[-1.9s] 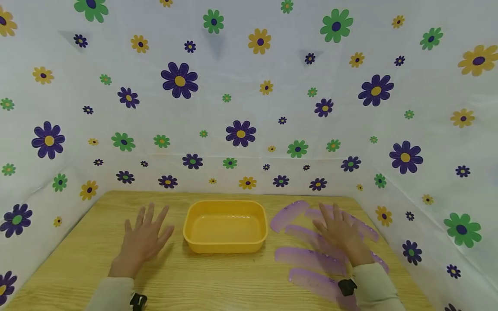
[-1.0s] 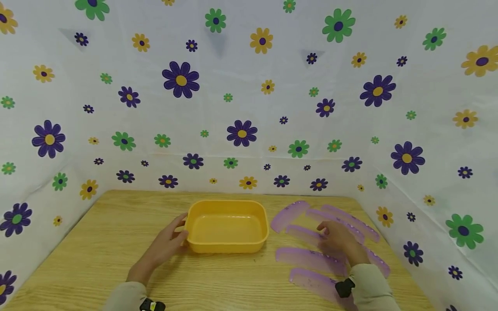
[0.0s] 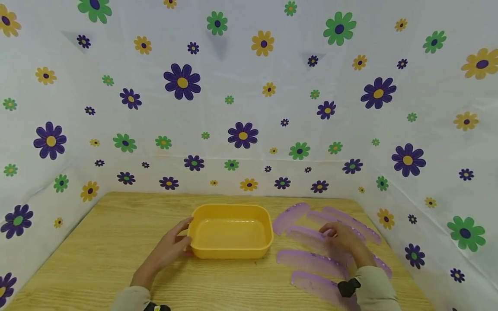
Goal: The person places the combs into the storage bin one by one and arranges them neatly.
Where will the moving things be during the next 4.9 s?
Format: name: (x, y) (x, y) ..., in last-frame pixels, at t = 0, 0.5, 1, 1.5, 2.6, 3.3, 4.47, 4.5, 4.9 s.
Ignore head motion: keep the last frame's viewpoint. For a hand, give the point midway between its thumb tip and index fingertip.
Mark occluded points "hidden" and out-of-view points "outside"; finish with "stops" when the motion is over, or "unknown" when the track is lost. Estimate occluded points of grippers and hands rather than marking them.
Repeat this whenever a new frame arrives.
translucent purple comb: (316, 238) (315, 233) (312, 226) (299, 216) (263, 215) (246, 218) (231, 232) stops
right hand: (323, 233) (319, 225) (312, 215) (301, 208) (268, 206) (252, 208) (236, 222) (236, 222) (235, 225)

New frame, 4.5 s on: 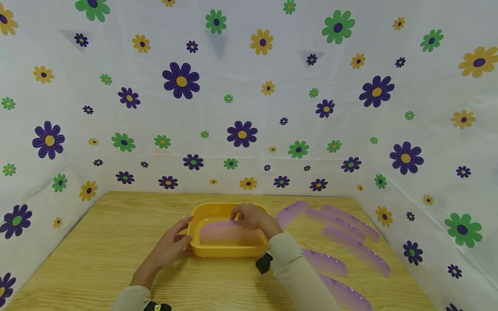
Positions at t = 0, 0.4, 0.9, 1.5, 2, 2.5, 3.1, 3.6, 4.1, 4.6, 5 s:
right hand: (236, 221) (235, 224) (235, 227) (236, 229) (234, 229) (243, 222) (262, 223) (282, 231) (297, 238) (308, 239) (307, 243)

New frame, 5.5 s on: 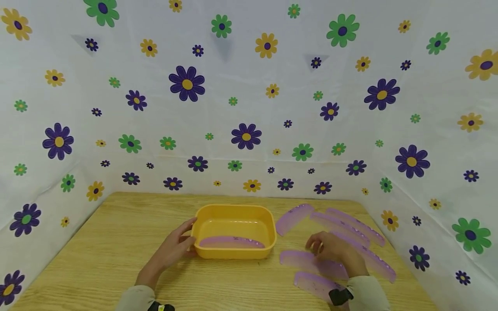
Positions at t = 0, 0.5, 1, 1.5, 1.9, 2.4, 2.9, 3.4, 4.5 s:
translucent purple comb: (315, 263) (316, 262) (314, 262) (314, 259) (315, 256) (316, 245) (309, 230) (295, 223) (266, 220)
right hand: (310, 251) (310, 253) (311, 254) (312, 251) (312, 246) (313, 234) (306, 220) (293, 212) (267, 212)

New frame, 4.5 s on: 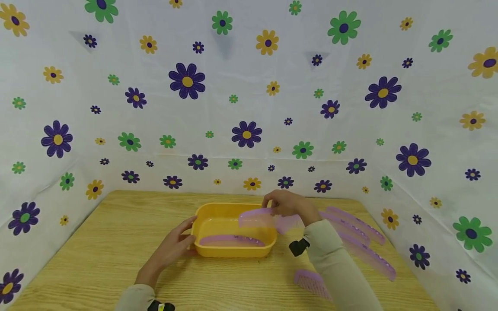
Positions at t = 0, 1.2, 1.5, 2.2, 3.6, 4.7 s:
translucent purple comb: (269, 219) (252, 217) (248, 217) (240, 217) (234, 223) (234, 226)
right hand: (268, 210) (253, 208) (248, 206) (240, 207) (236, 211) (237, 214)

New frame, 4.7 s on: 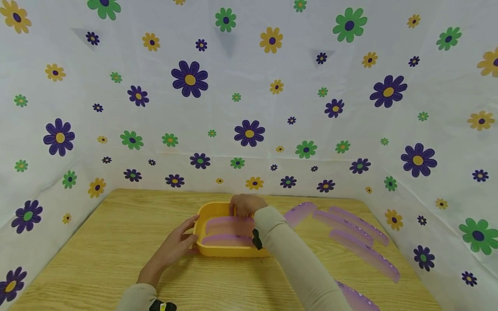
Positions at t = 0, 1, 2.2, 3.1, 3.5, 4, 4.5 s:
translucent purple comb: (355, 296) (355, 296) (355, 296) (355, 296) (355, 296) (355, 296) (327, 287)
right hand: (239, 214) (237, 214) (275, 221) (301, 249) (307, 258) (307, 263) (313, 268)

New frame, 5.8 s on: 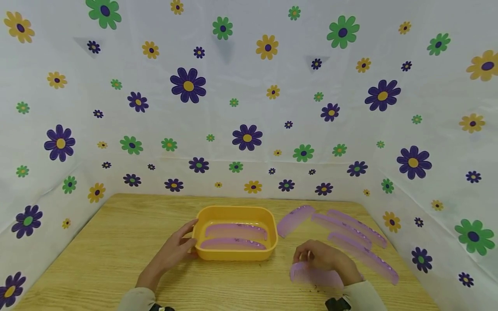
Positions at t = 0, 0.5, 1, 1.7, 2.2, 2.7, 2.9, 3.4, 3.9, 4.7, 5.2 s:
translucent purple comb: (321, 278) (320, 271) (317, 261) (310, 244) (298, 234) (284, 230) (279, 229) (267, 228) (254, 229) (243, 231) (238, 232)
right hand: (301, 261) (298, 254) (295, 246) (289, 230) (277, 222) (265, 218) (261, 217) (250, 216) (238, 218) (229, 219) (225, 219)

